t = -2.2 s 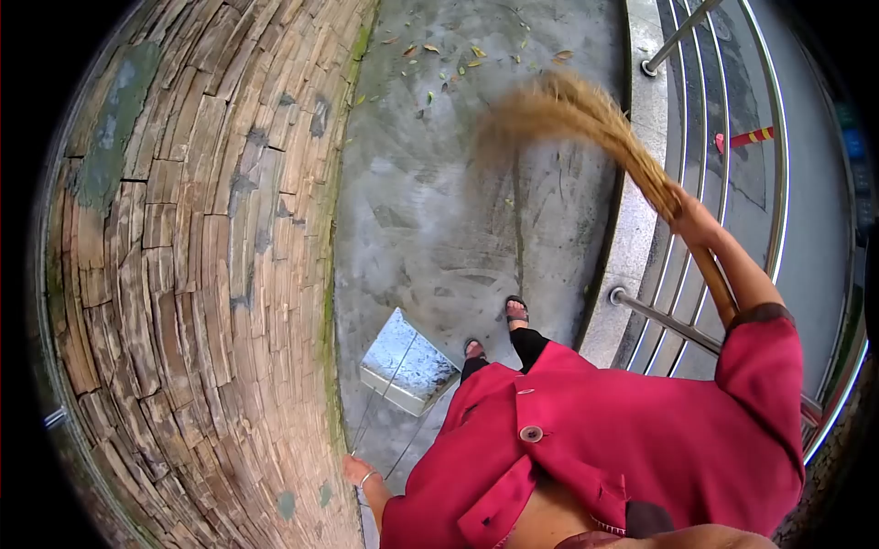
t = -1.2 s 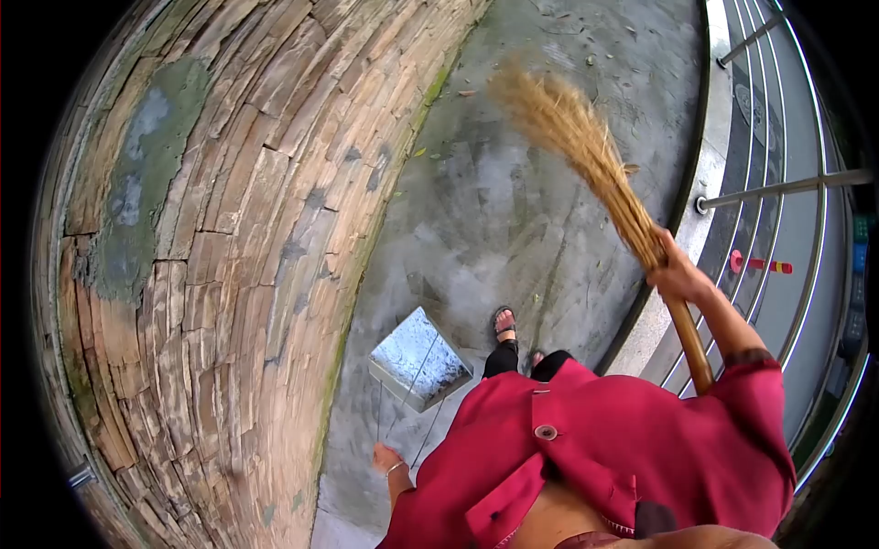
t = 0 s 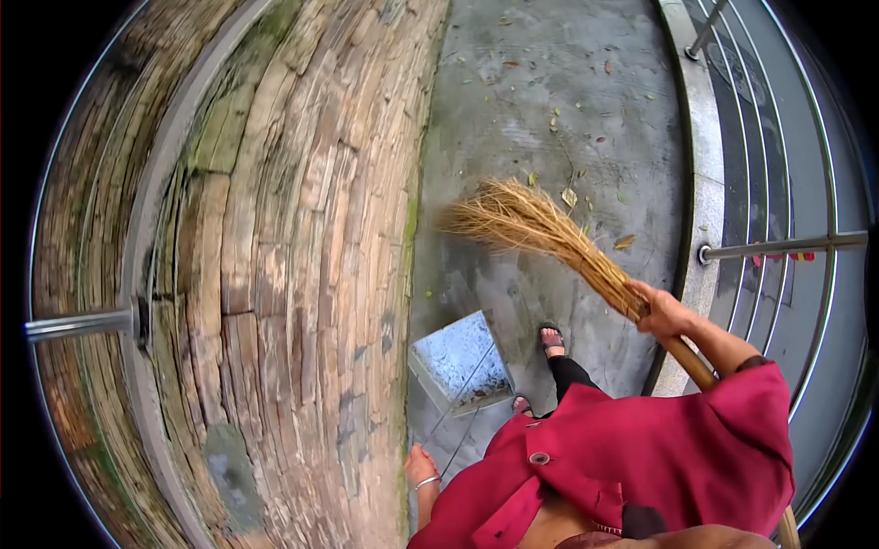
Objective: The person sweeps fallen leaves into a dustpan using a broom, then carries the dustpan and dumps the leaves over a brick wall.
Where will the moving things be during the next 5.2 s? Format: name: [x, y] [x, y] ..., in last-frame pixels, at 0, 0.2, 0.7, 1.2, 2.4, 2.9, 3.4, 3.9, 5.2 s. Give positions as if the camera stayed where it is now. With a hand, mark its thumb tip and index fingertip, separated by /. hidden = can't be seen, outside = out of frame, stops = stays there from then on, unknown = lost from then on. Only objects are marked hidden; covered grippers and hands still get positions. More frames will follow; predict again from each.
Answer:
straw broom with bamboo handle: [593, 268] [611, 231] [572, 459] [574, 461] [519, 239] [630, 294] [670, 112] [664, 54] outside
metal dustpan with wire handle: [461, 362] [464, 320] [484, 297] [501, 335] [466, 313] [485, 262] [520, 183] [541, 118] [596, 106]
pile of fallen leaves: [570, 185] [570, 170] [580, 195] [580, 195] [566, 76] [525, 54] stops
left hand: [414, 444]/[424, 456] [408, 402]/[415, 416] [416, 318]/[412, 336] [416, 316]/[409, 330] [425, 318]/[418, 334] [408, 281]/[406, 298] [415, 195]/[416, 209] [459, 116]/[461, 127] [531, 143]/[551, 149]
right hand: [643, 328]/[629, 284] [632, 292]/[636, 249] [547, 528]/[560, 509] [557, 473]/[553, 472] [509, 280]/[521, 261] [614, 340]/[623, 330] [685, 155]/[678, 150] [670, 66]/[666, 70] outside

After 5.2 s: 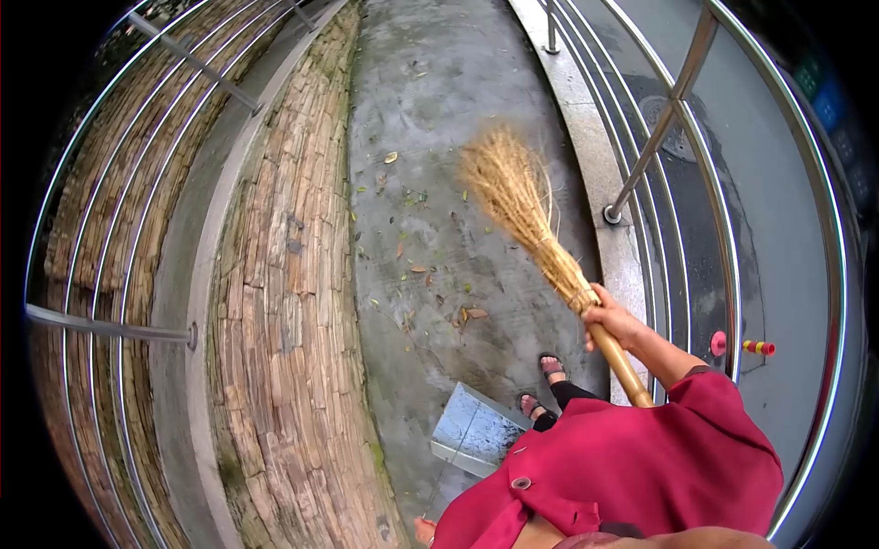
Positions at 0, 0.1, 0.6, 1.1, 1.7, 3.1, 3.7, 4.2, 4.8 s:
straw broom with bamboo handle: [558, 268] [534, 295] [541, 395] [505, 262] [460, 332] [520, 189] [514, 47] [464, 64] [410, 37]
metal dustpan with wire handle: [475, 431] [478, 439] [458, 494] [451, 504] [454, 478] [396, 339] [444, 319] [422, 257] [355, 163]
pile of fallen leaves: [429, 274] [429, 274] [429, 274] [364, 276] [390, 206] [390, 206] [409, 45] [467, 68] [467, 68]
left hand: [415, 520]/[426, 524] [425, 525]/[436, 528] outside outside outside [366, 413]/[377, 418] [383, 405]/[401, 406] [378, 333]/[387, 328] [328, 206]/[334, 201]
right hand: [586, 316]/[588, 286] [576, 356]/[576, 316] [597, 407]/[570, 391] [547, 303]/[532, 263] [497, 336]/[478, 329] [599, 200]/[568, 179] [533, 58]/[518, 43] [497, 60]/[480, 55] [439, 23]/[430, 25]

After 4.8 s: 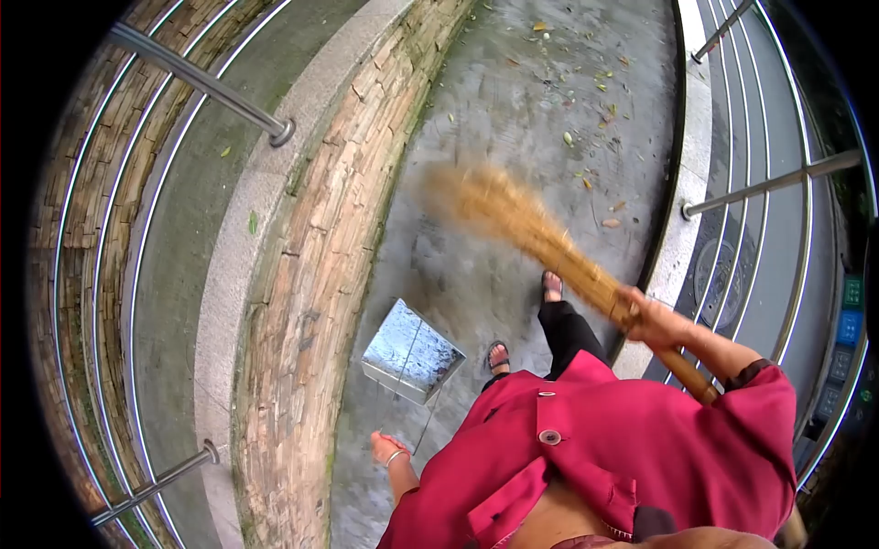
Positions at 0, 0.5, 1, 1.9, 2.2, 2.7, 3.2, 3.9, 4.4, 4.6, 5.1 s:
straw broom with bamboo handle: [584, 277] [593, 63] [634, 87] [591, 200] [518, 355] [605, 154] [608, 102] outside [642, 21] outside [690, 10]
metal dustpan with wire handle: [411, 353] [460, 271] [505, 133] [507, 72] [523, 111] [531, 112] [530, 70] [518, 34] [548, 24] [569, 15] outside
pile of fallen leaves: [584, 103] [584, 103] [584, 103] [584, 103] [584, 103] [635, 41] [614, 10] outside [577, 15] stops
left hand: [375, 432]/[385, 440] [399, 334]/[412, 343] [425, 185]/[437, 198] [459, 71]/[450, 79] [462, 69]/[452, 74] [473, 59]/[461, 65] [477, 54]/[465, 58] [494, 27]/[481, 33] [498, 4]/[489, 9] outside outside
right hand: [632, 336]/[622, 290] [612, 87]/[602, 68] [689, 133]/[672, 106] [556, 236]/[576, 258] [489, 365]/[482, 366] [586, 155]/[595, 160] [577, 103]/[594, 129] outside/[575, 6] [640, 24]/[639, 29] [658, 3]/[658, 9] [692, 13]/[691, 20]

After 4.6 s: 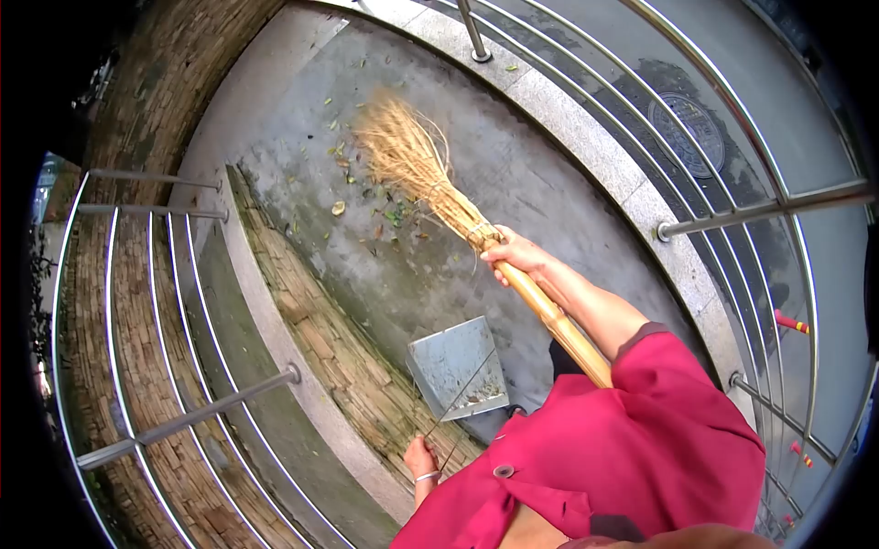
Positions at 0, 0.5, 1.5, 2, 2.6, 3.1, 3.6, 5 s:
straw broom with bamboo handle: [467, 222] [497, 161] [488, 96] [347, 44] [314, 106] [273, 121] [385, 288] [244, 79]
metal dustpan with wire handle: [457, 368] [430, 330] [444, 334] [525, 338] [450, 315] [391, 331] [488, 344] [249, 203]
pile of fallen leaves: [378, 185] [378, 185] [378, 185] [263, 89] [325, 74] stops
left hand: [419, 434]/[428, 447] [376, 423]/[387, 433] [460, 462]/[474, 459] [556, 471]/[566, 465] [491, 430]/[497, 423] [478, 456]/[480, 441] [585, 435]/[581, 411] [219, 261]/[223, 254]
right hand: [487, 258]/[486, 241] [524, 197]/[522, 183] [533, 68]/[503, 80] [379, 38]/[356, 38] [342, 79]/[320, 95] [290, 53]/[274, 79] [393, 264]/[388, 283] [262, 67]/[251, 70]

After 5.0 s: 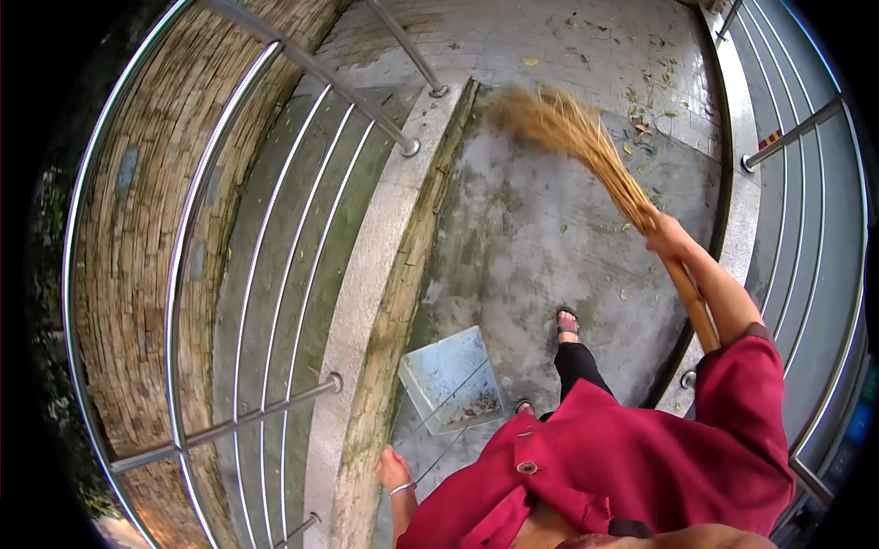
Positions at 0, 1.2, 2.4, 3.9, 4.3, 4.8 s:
straw broom with bamboo handle: [625, 192] [589, 330] [680, 208] [687, 9] [723, 2] outside
metal dustpan with wire handle: [452, 380] [506, 194] [553, 141] [583, 19] [594, 35] [630, 63]
left hand: [385, 447]/[396, 460] [432, 194]/[419, 211] [459, 110]/[449, 123] outside/[533, 6] outside [574, 23]/[598, 24]
right hand: [650, 242]/[643, 203] [555, 365]/[568, 361] [668, 224]/[672, 224] [692, 15]/[693, 19] [729, 7]/[730, 11] outside

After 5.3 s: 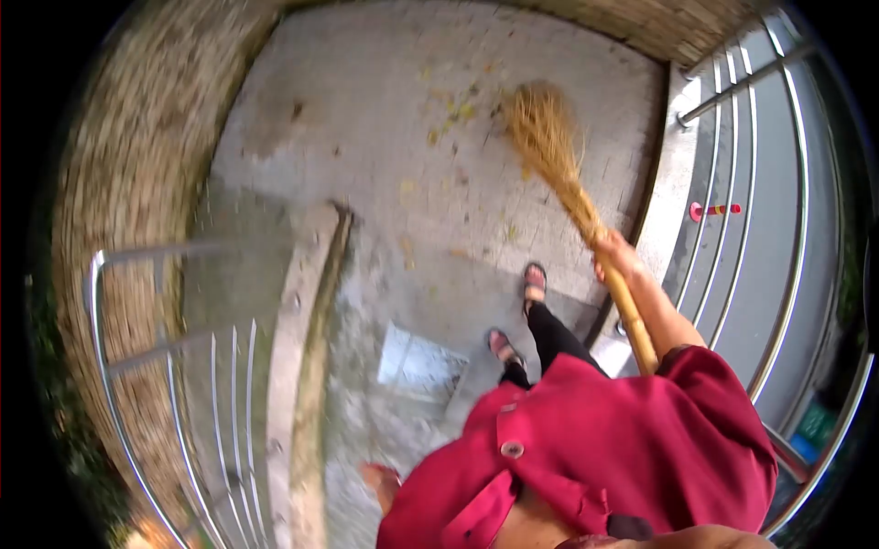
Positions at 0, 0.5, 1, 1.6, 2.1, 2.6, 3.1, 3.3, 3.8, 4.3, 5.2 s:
straw broom with bamboo handle: [584, 213] [476, 350] [488, 218] [615, 288] [585, 130] [510, 97] [386, 81] [380, 67] outside [414, 76] [354, 14]
metal dustpan with wire handle: [419, 365] [416, 425] [432, 427] [422, 401] [430, 370] [408, 303] [341, 222] [314, 165] [287, 68] [273, 69] [259, 96]
pile of fallen leaves: [460, 110] [460, 110] [455, 106] [447, 119] [464, 44] [453, 47] [453, 47] [453, 47] [453, 47] [453, 47] outside
left hand: [360, 459]/[373, 468] [392, 488]/[403, 491] [407, 510]/[416, 512] [396, 477]/[408, 481] [394, 491]/[409, 494] [368, 388]/[380, 392] [333, 292]/[344, 300] [290, 227]/[304, 240] [232, 120]/[235, 125] [219, 98]/[217, 105] [194, 118]/[193, 124]
right hand: [596, 242]/[598, 227] [561, 400]/[545, 361] [518, 252]/[506, 213] [680, 330]/[658, 302] [622, 168]/[601, 127] [556, 116]/[532, 95] [441, 77]/[416, 68] [412, 64]/[395, 61] outside [392, 91]/[394, 101] [327, 35]/[365, 33]

